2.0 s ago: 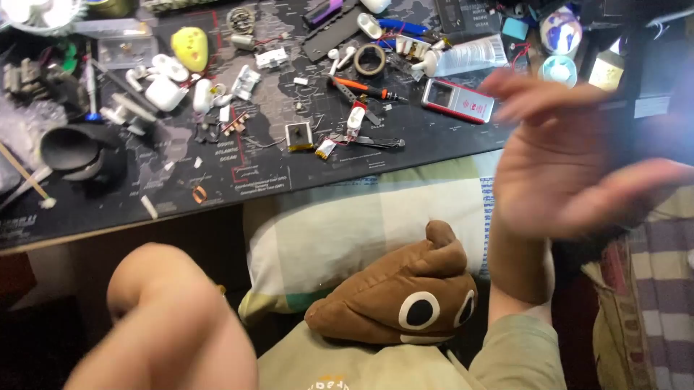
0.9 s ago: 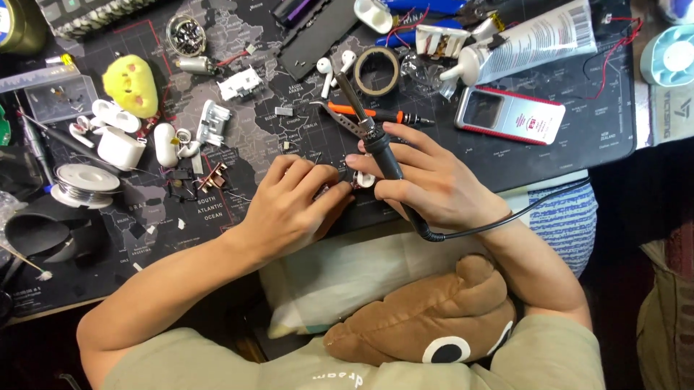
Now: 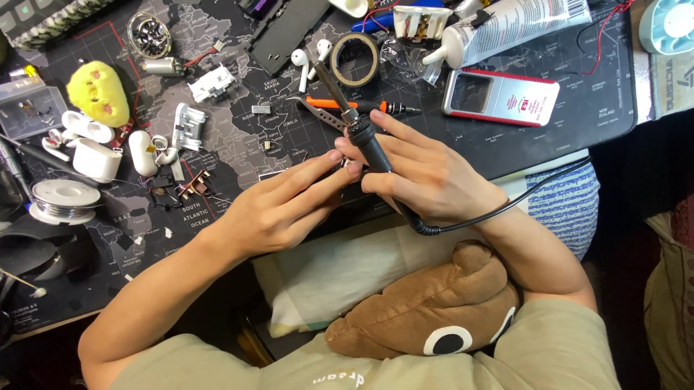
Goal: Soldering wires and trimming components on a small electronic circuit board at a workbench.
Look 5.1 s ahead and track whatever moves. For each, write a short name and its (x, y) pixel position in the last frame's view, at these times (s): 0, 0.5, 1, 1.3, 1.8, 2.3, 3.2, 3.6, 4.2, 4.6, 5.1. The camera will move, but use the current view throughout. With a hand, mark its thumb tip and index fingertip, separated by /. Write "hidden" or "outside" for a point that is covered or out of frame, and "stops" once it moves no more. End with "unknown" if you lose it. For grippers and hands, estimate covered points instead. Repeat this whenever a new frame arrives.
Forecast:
black soldering iron: (371, 149) (465, 144) (399, 200) (377, 194) (381, 189) (459, 194) (446, 219) (441, 219) stops
white earbud case insert with circuit board: (352, 166) (358, 158) stops
left hand: (335, 200)/(344, 181) (334, 197)/(344, 184) (328, 191)/(339, 174) (333, 196)/(332, 191) (332, 199)/(334, 192) (327, 192)/(347, 181) (329, 185)/(349, 172) stops
right hand: (377, 184)/(364, 182) (433, 202)/(417, 188) (370, 200)/(402, 224) (370, 203)/(378, 220) (362, 203)/(377, 214) (500, 271)/(468, 236) (434, 222)/(442, 215) (425, 221)/(433, 214) (422, 220)/(428, 213) stops

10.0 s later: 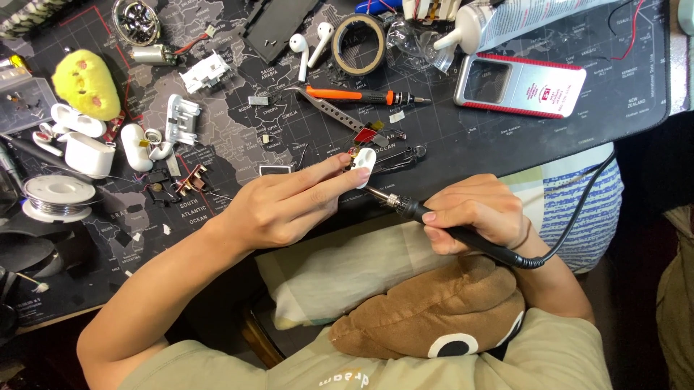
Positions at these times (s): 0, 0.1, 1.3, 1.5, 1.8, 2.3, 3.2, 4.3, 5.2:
black soldering iron: (447, 223) (447, 223) (444, 224) (446, 224) (446, 225) (447, 228) outside hidden hidden
left hand: (334, 189)/(349, 181) (333, 189)/(348, 182) (335, 190)/(346, 183) (334, 189)/(346, 184) (333, 188)/(348, 183) (334, 190)/(342, 190) (253, 140)/(258, 140) (293, 161)/(296, 154) (280, 176)/(285, 176)
right hand: (424, 219)/(431, 219) (424, 220)/(429, 218) (419, 224)/(429, 221) (421, 223)/(430, 220) (422, 225)/(431, 221) (423, 226)/(430, 223) outside (368, 144)/(359, 133) (290, 163)/(279, 158)

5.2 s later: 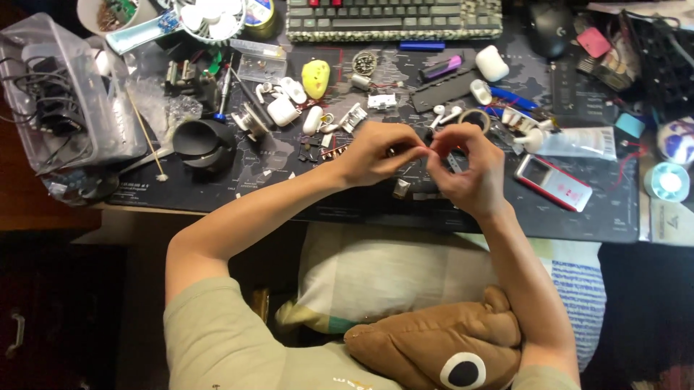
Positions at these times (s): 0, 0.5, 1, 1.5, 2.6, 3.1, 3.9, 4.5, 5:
blue-handled flush cutters: (507, 103) (507, 103) (507, 103) (507, 103) (570, 73) (499, 151) (490, 148) (527, 124) (484, 126)
square battery with wires: hidden hidden hidden (403, 143) (390, 144) (398, 147) (394, 157) stops
left hand: (427, 149)/(425, 153) (426, 162)/(424, 164) (417, 163)/(418, 166) (411, 117)/(413, 120) (405, 113)/(411, 116) (412, 121)/(410, 117) (414, 128)/(413, 130) (411, 128)/(423, 128) (411, 124)/(413, 121)
right hand: (428, 149)/(435, 138) (435, 159)/(429, 147) (437, 159)/(427, 151) (531, 109)/(526, 98) (592, 60)/(599, 60) (495, 158)/(515, 108) (522, 143)/(481, 135) (563, 134)/(537, 127) (476, 138)/(489, 84)

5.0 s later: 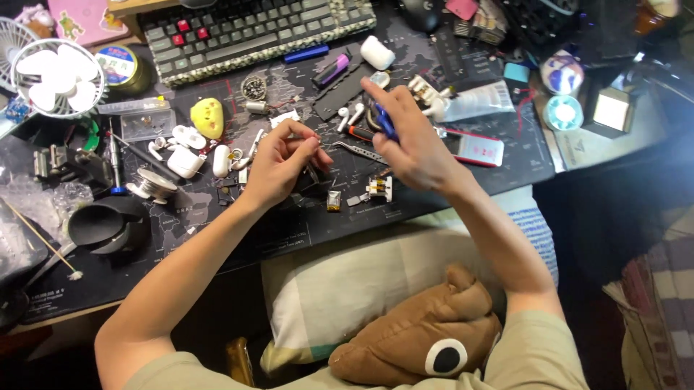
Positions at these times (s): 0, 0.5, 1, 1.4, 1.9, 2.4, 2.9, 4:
blue-handled flush cutters: (384, 121) (355, 135) (348, 132) (349, 135) (348, 138) (353, 147) (349, 171) (345, 198)
left hand: (315, 141)/(316, 137) (313, 141)/(318, 142) (315, 147)/(319, 146) (316, 148)/(320, 148) (316, 147)/(320, 148) (321, 147)/(324, 150) (309, 153)/(312, 153) (327, 154)/(330, 159)
right hand: (378, 137)/(371, 83) (352, 155)/(369, 150) (347, 153)/(371, 154) (348, 154)/(373, 157) (347, 157)/(371, 162) (355, 162)/(375, 172) (351, 175)/(359, 196) (347, 176)/(321, 197)

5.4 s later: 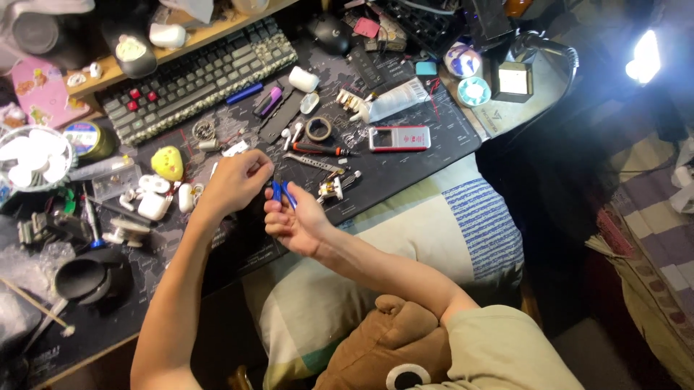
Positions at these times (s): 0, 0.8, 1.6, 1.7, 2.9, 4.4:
blue-handled flush cutters: (282, 193) (290, 172) (290, 165) stops
left hand: (269, 167)/(267, 170) (239, 171)/(248, 157) (253, 171)/(252, 160) (251, 169)/(253, 162) (254, 171)/(254, 173) (254, 169)/(253, 172)
right hand: (289, 183)/(267, 194) (287, 179)/(297, 184) (282, 174)/(302, 173) (281, 174)/(302, 171) (277, 171)/(300, 173) (276, 170)/(301, 172)

